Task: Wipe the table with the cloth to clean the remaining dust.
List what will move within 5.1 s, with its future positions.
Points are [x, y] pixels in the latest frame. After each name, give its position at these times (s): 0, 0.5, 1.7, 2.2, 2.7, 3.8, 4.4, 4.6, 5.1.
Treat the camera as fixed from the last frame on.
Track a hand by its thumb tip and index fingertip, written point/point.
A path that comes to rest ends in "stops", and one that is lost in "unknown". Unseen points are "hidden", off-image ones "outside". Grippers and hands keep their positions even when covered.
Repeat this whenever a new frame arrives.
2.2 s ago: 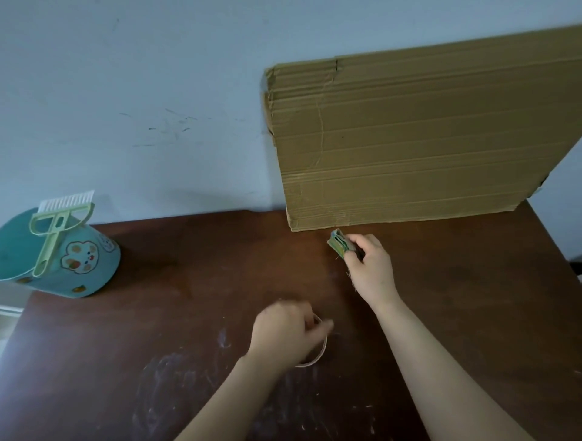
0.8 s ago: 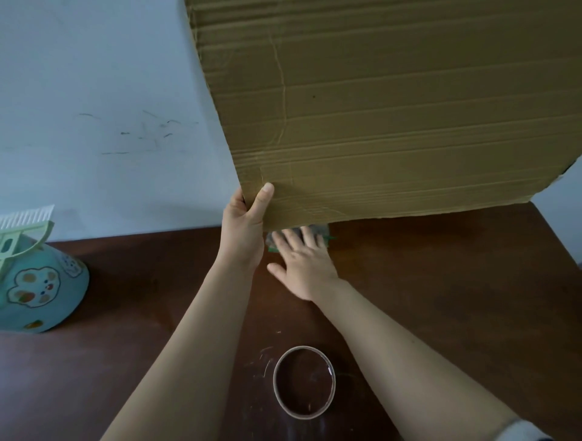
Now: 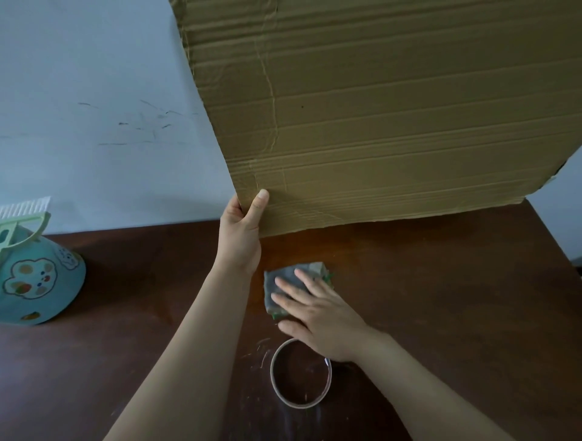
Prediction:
folded grey-green cloth: [296, 287] [319, 256] hidden [436, 249] [464, 276] [553, 228] [530, 257] [510, 257] [455, 260]
flattened cardboard sheet: [387, 118] [390, 111] [445, 127] [460, 130] [489, 133] [555, 127] [555, 134] [539, 135] [488, 142]
left hand: [265, 191]/[268, 183] [268, 192]/[272, 183] [318, 205]/[319, 197] [328, 211]/[330, 205] [351, 214]/[353, 206] [405, 206]/[407, 200] [403, 208]/[406, 200] [387, 209]/[389, 201] [343, 210]/[347, 202]
right hand: [280, 324]/[270, 284] [292, 285]/[294, 252] [379, 234]/[379, 221] [411, 263]/[407, 235] [446, 298]/[428, 271] [493, 222]/[494, 210] [492, 266]/[495, 240] [473, 272]/[474, 245] [427, 281]/[416, 248]

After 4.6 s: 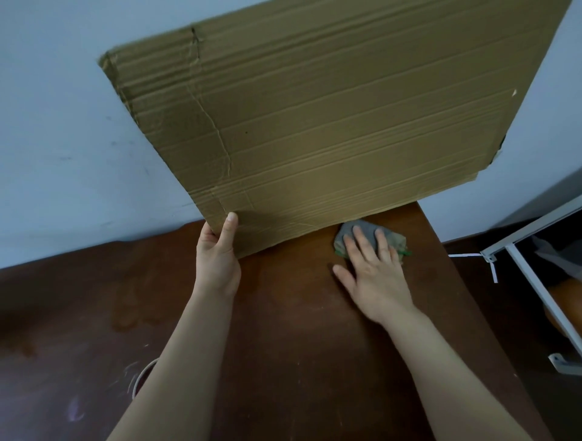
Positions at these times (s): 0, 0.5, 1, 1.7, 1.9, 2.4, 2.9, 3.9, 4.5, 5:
folded grey-green cloth: [369, 240] [311, 253] [259, 275] [235, 269] [210, 325] [188, 303] [208, 300] [229, 384] [275, 349] [303, 282]
flattened cardboard sheet: [336, 123] [294, 136] [271, 141] [279, 146] stops
thin white tape roll: [145, 380] [145, 380] [145, 380] [145, 380] [143, 396] [82, 423] [82, 426] [125, 413] [192, 336] [223, 278]
left hand: [233, 213]/[234, 205] [191, 221]/[192, 212] [170, 223]/[173, 214] [173, 327]/[167, 334] [193, 380]/[179, 383] [141, 398]/[119, 419] [129, 405]/[103, 436] [161, 398]/[140, 428] [225, 329]/[217, 338] [248, 281]/[239, 279]
right hand: [332, 261]/[344, 232] [272, 281]/[287, 244] [224, 309]/[238, 271] [204, 299]/[216, 264] [179, 372]/[194, 317] [163, 335]/[167, 298] [181, 334]/[189, 296] [197, 437]/[220, 401] [242, 403]/[257, 360] [272, 314]/[281, 276]

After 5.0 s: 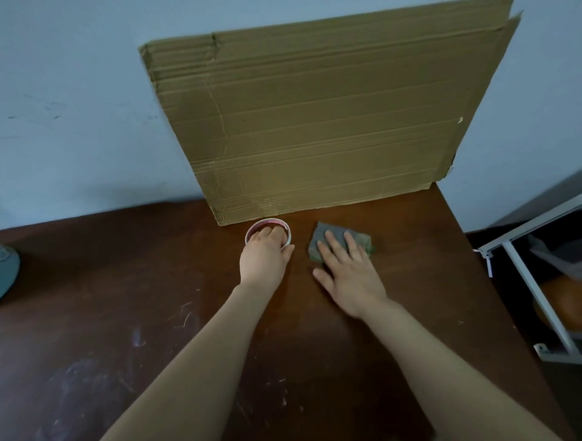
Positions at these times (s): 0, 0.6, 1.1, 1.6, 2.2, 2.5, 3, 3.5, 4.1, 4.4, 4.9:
folded grey-green cloth: [339, 243] [366, 240] [389, 249] [412, 302] [452, 303] [443, 235] [473, 274] [508, 338] [456, 337] [440, 323] [371, 358]
left hand: [290, 240]/[282, 239] [331, 301]/[321, 275] [357, 333]/[347, 299] [369, 332]/[353, 300] [393, 338]/[379, 293] [420, 341]/[403, 292] [422, 349]/[407, 300] [430, 371]/[413, 321] [414, 417]/[398, 357] [394, 412]/[380, 353] [359, 398]/[347, 367]
right hand: [312, 267]/[318, 239] [340, 261]/[344, 232] [364, 265]/[367, 237] [392, 326]/[388, 313] [438, 339]/[413, 292] [417, 248]/[417, 224] [445, 293]/[442, 263] [481, 369]/[465, 320] [421, 369]/[421, 329] [409, 346]/[408, 304] [349, 396]/[343, 356]

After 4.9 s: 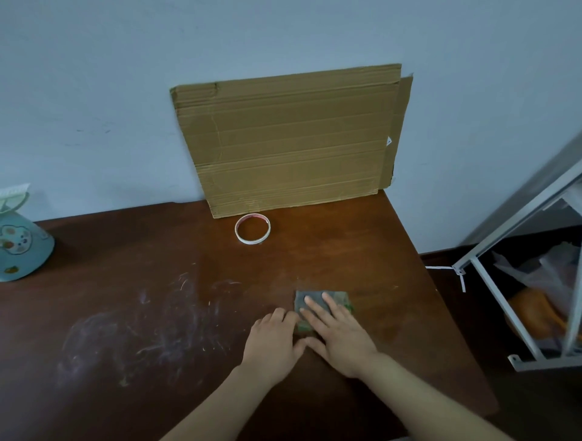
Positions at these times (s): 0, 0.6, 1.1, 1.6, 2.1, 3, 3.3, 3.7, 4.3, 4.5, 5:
folded grey-green cloth: [322, 308] [297, 302] [272, 303] [237, 309] [224, 309] [291, 291] [243, 347] [322, 302] [373, 288] [335, 327] [386, 321]
left hand: [309, 330]/[303, 313] [284, 322]/[277, 306] [262, 321]/[260, 309] [233, 314]/[230, 315] [223, 322]/[219, 326] [233, 347]/[228, 326] [229, 362]/[225, 339] [248, 358]/[242, 331] [312, 338]/[304, 316] [323, 337]/[314, 314] [360, 359]/[354, 329]
right hand: [301, 329]/[304, 313] [280, 325]/[278, 304] [253, 340]/[251, 305] [220, 347]/[216, 316] [212, 346]/[203, 316] [266, 312]/[275, 285] [209, 394]/[224, 343] [290, 319]/[304, 291] [343, 301]/[352, 278] [318, 359]/[318, 345] [375, 351]/[378, 330]

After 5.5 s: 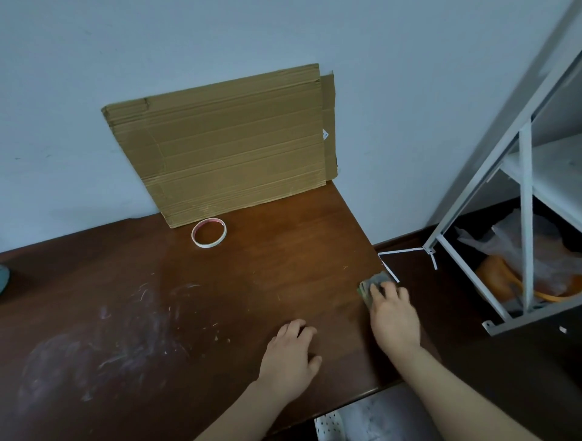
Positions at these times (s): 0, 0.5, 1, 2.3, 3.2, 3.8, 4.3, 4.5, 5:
folded grey-green cloth: [376, 289] [356, 297] [282, 322] [230, 364] [391, 312] [404, 328] [350, 354] [365, 344] [214, 412]
left hand: [321, 349]/[319, 322] [291, 353]/[288, 335] [235, 371]/[233, 361] [199, 393]/[198, 378] [324, 370]/[321, 342] [352, 382]/[350, 355] [310, 395]/[303, 360] [295, 406]/[291, 369] outside/[202, 400]
right hand: [375, 313]/[374, 294] [357, 312]/[357, 293] [281, 333]/[279, 306] [236, 372]/[227, 342] [391, 323]/[391, 297] [405, 354]/[404, 325] [350, 360]/[344, 328] [364, 353]/[367, 322] outside/[208, 404]

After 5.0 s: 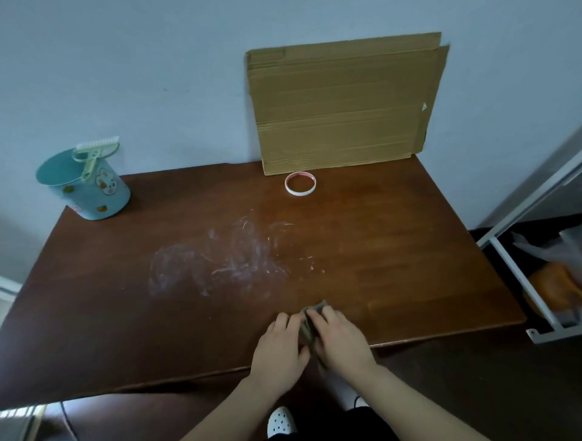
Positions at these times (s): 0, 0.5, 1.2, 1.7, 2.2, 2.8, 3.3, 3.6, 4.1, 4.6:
folded grey-green cloth: [314, 323] [309, 317] [322, 305] [289, 290] [230, 291] [238, 273] [235, 255] [288, 222] [220, 245] [222, 232]
left hand: [308, 340]/[308, 309] [275, 324]/[277, 302] [245, 318]/[248, 306] [232, 308]/[236, 296] [218, 303]/[221, 291] [219, 284]/[221, 274] [227, 259]/[228, 250] [225, 250]/[225, 242] [192, 255]/[197, 245] [201, 245]/[205, 237]
right hand: [312, 350]/[307, 317] [297, 331]/[308, 297] [304, 318]/[319, 285] [284, 299]/[287, 273] [226, 308]/[219, 285] [240, 285]/[232, 264] [229, 272]/[223, 257] [282, 234]/[284, 218] [216, 259]/[218, 242] [206, 246]/[210, 228]

